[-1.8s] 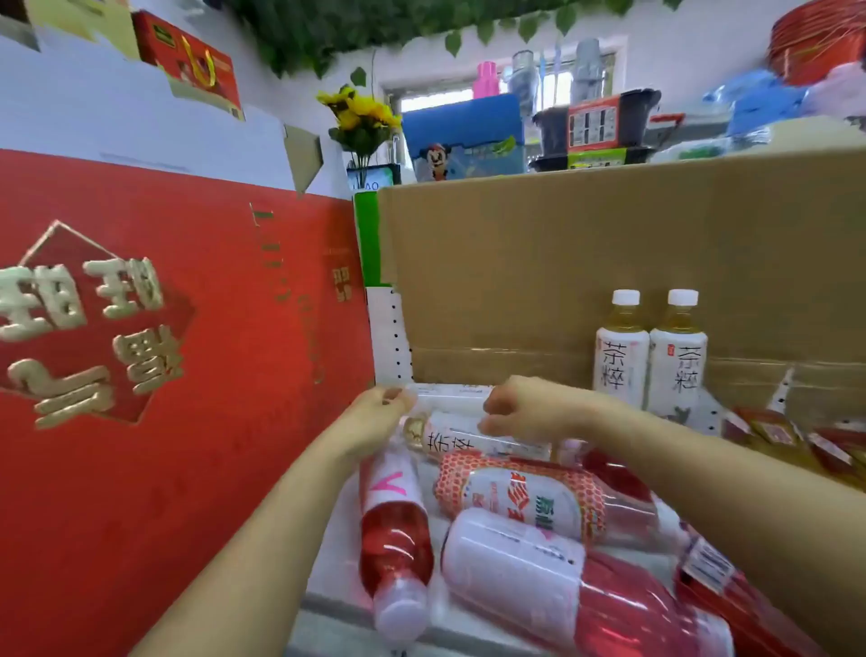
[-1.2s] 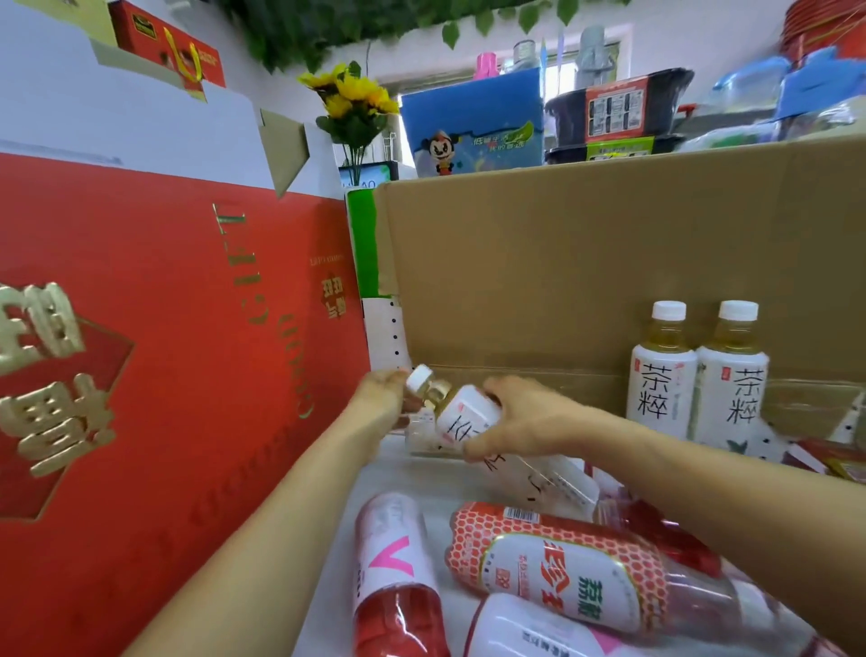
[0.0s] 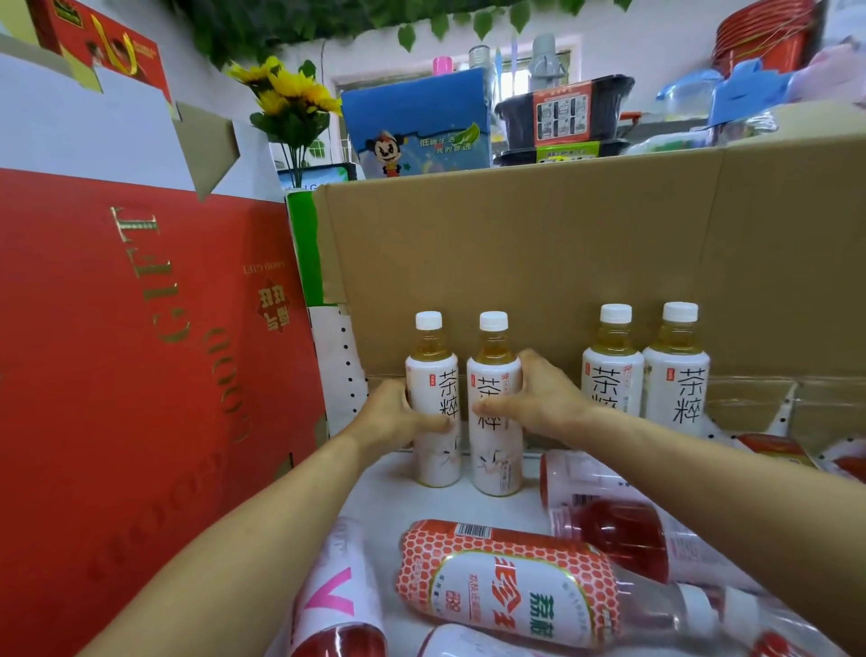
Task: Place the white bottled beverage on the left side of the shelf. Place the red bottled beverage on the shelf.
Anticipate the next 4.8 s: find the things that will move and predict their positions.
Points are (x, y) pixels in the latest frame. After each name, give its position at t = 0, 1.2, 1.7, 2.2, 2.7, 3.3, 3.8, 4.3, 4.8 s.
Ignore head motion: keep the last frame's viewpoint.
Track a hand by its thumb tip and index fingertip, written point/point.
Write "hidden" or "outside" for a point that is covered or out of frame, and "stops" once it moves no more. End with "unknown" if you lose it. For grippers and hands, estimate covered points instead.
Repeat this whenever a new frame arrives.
white-label tea bottle: (495, 405) (516, 420) stops
pink patterned lychee soda bottle: (541, 588) (526, 571) (474, 472) (476, 462) (474, 466) (490, 467) stops
pink V-label drink bottle: (338, 603) (325, 656) outside (342, 538) (392, 465) (404, 443) stops
pink V-label drink bottle: (480, 645) (480, 645) (480, 645) (480, 645) (480, 645) outside outside (423, 569) (302, 511)
small red juice bottle: outside outside outside outside outside outside outside outside (447, 617)
left hand: (451, 427)/(445, 403) (341, 586)/(391, 578) outside/(386, 616) (357, 611)/(360, 488) (421, 461)/(402, 444) outside/(618, 639) outside (494, 621)/(412, 531) (353, 533)/(294, 477)
right hand: (476, 408)/(502, 374) (622, 615)/(599, 542) (435, 380)/(460, 373) (445, 381)/(457, 363) (452, 403)/(462, 393) outside/(744, 608) outside (770, 638)/(774, 592) (409, 547)/(415, 511)

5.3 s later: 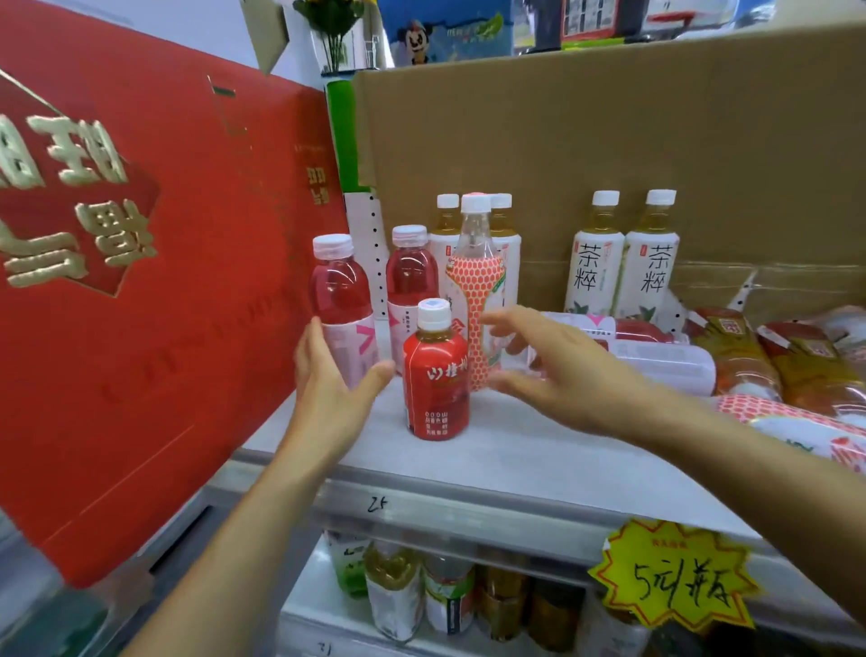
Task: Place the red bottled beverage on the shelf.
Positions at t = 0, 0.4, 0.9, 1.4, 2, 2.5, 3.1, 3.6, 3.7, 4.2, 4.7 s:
pink V-label drink bottle: (649, 367) (649, 367) (629, 371) (550, 335) (522, 339) (517, 355) (515, 367) (505, 357) stops
pink V-label drink bottle: (609, 329) (609, 329) (609, 329) (606, 342) (600, 316) (574, 335) (575, 325) stops
pink patterned lychee soda bottle: (798, 431) (798, 431) (798, 431) (798, 431) (798, 431) (798, 431) (837, 473) (770, 351) (756, 351) (690, 326) (677, 314)
gold and red energy drink bottle: (733, 352) (733, 352) (733, 352) (733, 352) (733, 352) (733, 352) (733, 352) (733, 352) (733, 352) (776, 334) (767, 303)
left hand: (388, 359)/(313, 313) (593, 361)/(599, 305) (574, 392)/(565, 333) (571, 259)/(571, 246) (538, 262)/(540, 242) (540, 262)/(549, 225) (542, 272)/(527, 243) outside/(750, 254) (822, 355)/(735, 257) (739, 318)/(661, 248) (726, 315)/(662, 239)
right hand: (482, 375)/(474, 311) (654, 376)/(636, 346) (681, 352)/(656, 346) (657, 371)/(639, 335) (596, 252)/(606, 250) (576, 269)/(556, 245) (699, 442)/(704, 419) (736, 262)/(730, 266) (762, 260)/(735, 262) (737, 397)/(692, 381) (746, 246)/(742, 235)

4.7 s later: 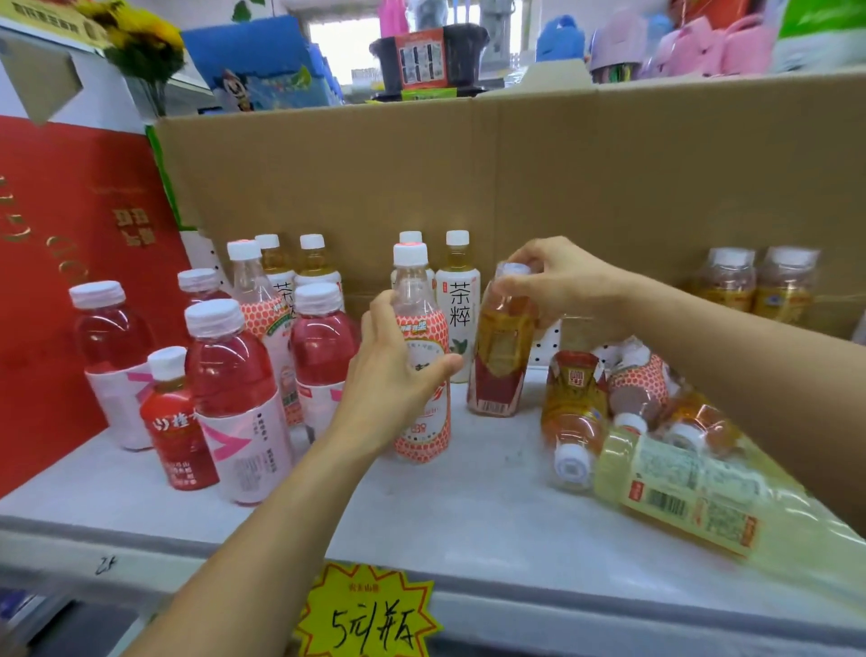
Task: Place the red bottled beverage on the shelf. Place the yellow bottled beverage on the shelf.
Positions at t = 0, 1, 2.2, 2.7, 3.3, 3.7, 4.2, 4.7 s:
gold and red energy drink bottle: (502, 341) (559, 367) (559, 367) (559, 367) (559, 367) hidden hidden hidden
gold and red energy drink bottle: (574, 413) (584, 396) (570, 386) (589, 351) (617, 349) stops
pale yellow C100 bottle: (710, 501) (722, 502) (657, 404) (636, 397) (531, 367) (524, 355) stops
pink patterned lychee soda bottle: (636, 386) (636, 386) (636, 386) (636, 386) (636, 386) (640, 377) (652, 346) (637, 321)
gold and red energy drink bottle: (700, 420) (700, 420) (700, 420) (700, 420) (731, 411) (711, 418) (771, 366) (778, 356)
left hand: (463, 355)/(407, 284) (578, 459)/(583, 425) (595, 335)/(591, 272) (592, 251)/(596, 263) (561, 350)/(515, 287) (664, 445)/(643, 396) (677, 284)/(665, 262) (674, 261)/(658, 216)
right hand: (494, 287)/(506, 276) (730, 567)/(714, 443) (620, 331)/(635, 302) (608, 317)/(624, 294) (683, 454)/(647, 402) (695, 465)/(656, 397) (755, 385)/(727, 331) (768, 301)/(780, 292)

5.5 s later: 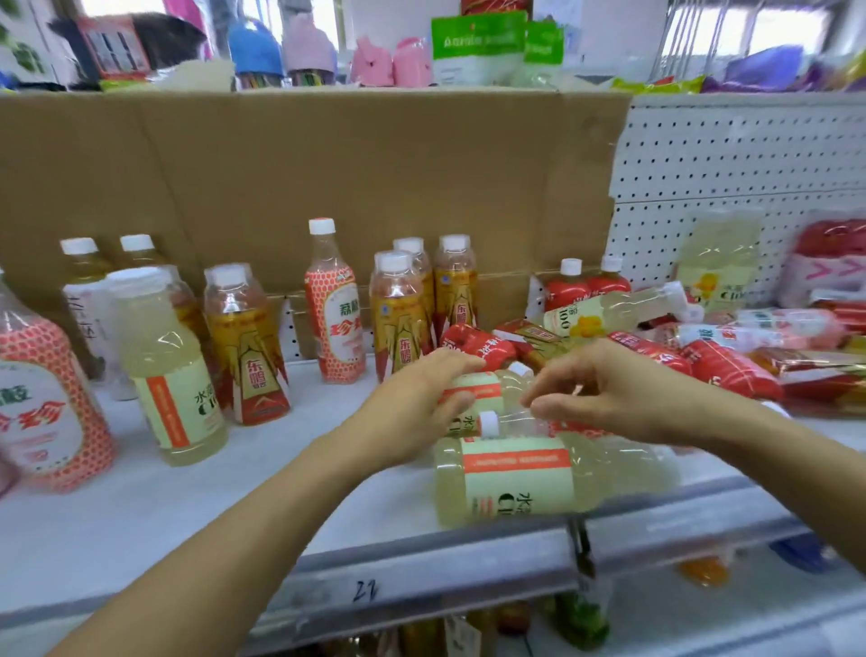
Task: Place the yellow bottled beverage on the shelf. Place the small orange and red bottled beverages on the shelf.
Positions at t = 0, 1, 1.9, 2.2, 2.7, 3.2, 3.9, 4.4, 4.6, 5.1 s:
pale yellow C100 bottle: (480, 397) (371, 448) (264, 380) stops
pale yellow C100 bottle: (541, 477) (503, 430) (355, 372) stops
small red juice bottle: (484, 350) (484, 350) (484, 350) (484, 350) (469, 356) (485, 350) (507, 366) (488, 348) stops
pale yellow C100 bottle: (609, 313) (609, 313) (609, 313) (609, 313) (604, 312) (573, 319) (543, 292) (534, 287) (536, 276) (536, 276)
pink patterned lychee soda bottle: (555, 427) (555, 427) (555, 427) (555, 427) (555, 427) (555, 427) (555, 427) (653, 404) (632, 408) (532, 336)
left hand: (476, 393)/(488, 359) (382, 485)/(372, 431) (305, 441)/(262, 382) (359, 402)/(336, 343) (485, 390)/(494, 361) (489, 283)/(476, 283) (541, 308)/(543, 285) (522, 364)/(506, 404) (512, 373)/(506, 410) (520, 234)/(485, 250)
right hand: (528, 408)/(519, 413) (595, 441)/(590, 408) (327, 329)/(341, 308) (485, 344)/(478, 330) (551, 375)/(561, 351) (590, 315)/(581, 292) (566, 241)/(557, 219) (556, 279)/(547, 229) (565, 338)/(551, 320) (563, 388)/(551, 330)

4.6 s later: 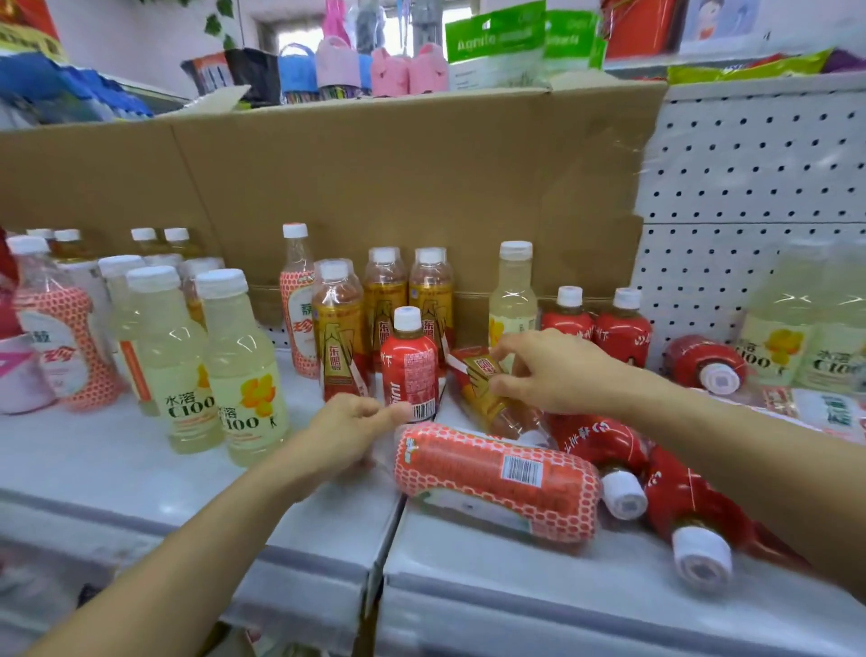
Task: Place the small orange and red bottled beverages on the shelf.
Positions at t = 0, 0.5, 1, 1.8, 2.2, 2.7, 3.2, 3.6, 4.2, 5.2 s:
pink patterned lychee soda bottle: (480, 478) (328, 365) (337, 360) (334, 352) stops
gold and red energy drink bottle: (494, 396) (482, 387) (480, 369) (453, 369) stops
small red juice bottle: (599, 454) (599, 454) (599, 454) (599, 454) (578, 455) (548, 417) (551, 395) (543, 393) stops
small red juice bottle: (694, 508) (694, 508) (694, 508) (694, 508) (680, 501) (676, 460) (640, 432) stops
gold and red energy drink bottle: (807, 528) (807, 528) (807, 528) (807, 528) (807, 528) (807, 528) (807, 528) outside (847, 450) (636, 415)
pink patterned lychee soda bottle: (698, 429) (698, 429) (698, 429) (698, 429) (698, 429) (698, 429) (698, 429) (698, 429) outside (777, 403)
left hand: (410, 403)/(402, 440) (379, 255)/(338, 268) (365, 299)/(340, 231) (473, 505)/(487, 428) (573, 498)/(610, 449) (578, 370)/(535, 345) (568, 397)/(537, 329) outside (815, 489)/(745, 404) (678, 438)/(582, 361)
right hand: (486, 378)/(492, 353) (483, 434)/(498, 366) (461, 367)/(485, 313) (585, 449)/(566, 419) (743, 521)/(627, 449) (676, 521)/(641, 419) (679, 451)/(661, 384) outside (801, 416)/(832, 434) (736, 457)/(754, 391)

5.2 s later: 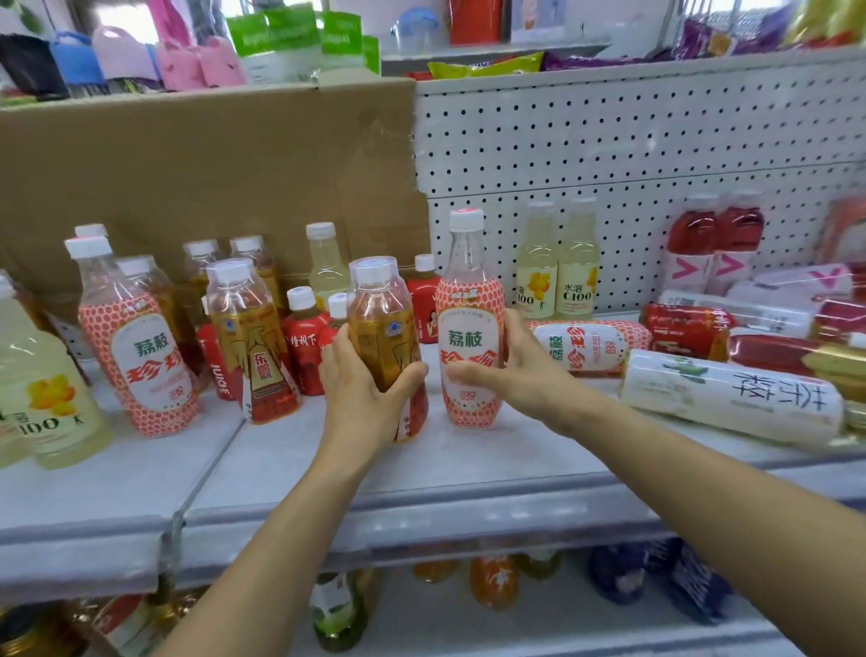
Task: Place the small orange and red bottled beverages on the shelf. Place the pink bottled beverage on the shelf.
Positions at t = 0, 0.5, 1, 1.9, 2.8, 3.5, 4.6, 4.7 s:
pink patterned lychee soda bottle: (470, 322) (439, 309) stops
pink patterned lychee soda bottle: (579, 347) (591, 337) (564, 344) (612, 268) (690, 256) stops
small red juice bottle: (486, 309) (486, 309) (503, 305) (509, 300) (587, 305) stops
white-label tea bottle: (744, 400) (744, 400) (744, 400) (744, 400) outside outside (660, 319) (670, 317)
gold and red energy drink bottle: (798, 360) (798, 360) (798, 360) (798, 360) outside (841, 373) (657, 324) (659, 324)
left hand: (421, 362)/(352, 316) (472, 340)/(470, 287) (511, 266)/(482, 297) (503, 269)/(490, 263) (789, 383)/(715, 333) (746, 367)/(672, 341) (606, 362)/(529, 315) (613, 350)/(529, 300)
right hand: (446, 366)/(470, 318) (480, 351)/(476, 302) (579, 375)/(562, 342) (584, 274)/(584, 255) (741, 351)/(696, 323) outside/(863, 350) (678, 320)/(658, 287) (717, 351)/(691, 316)

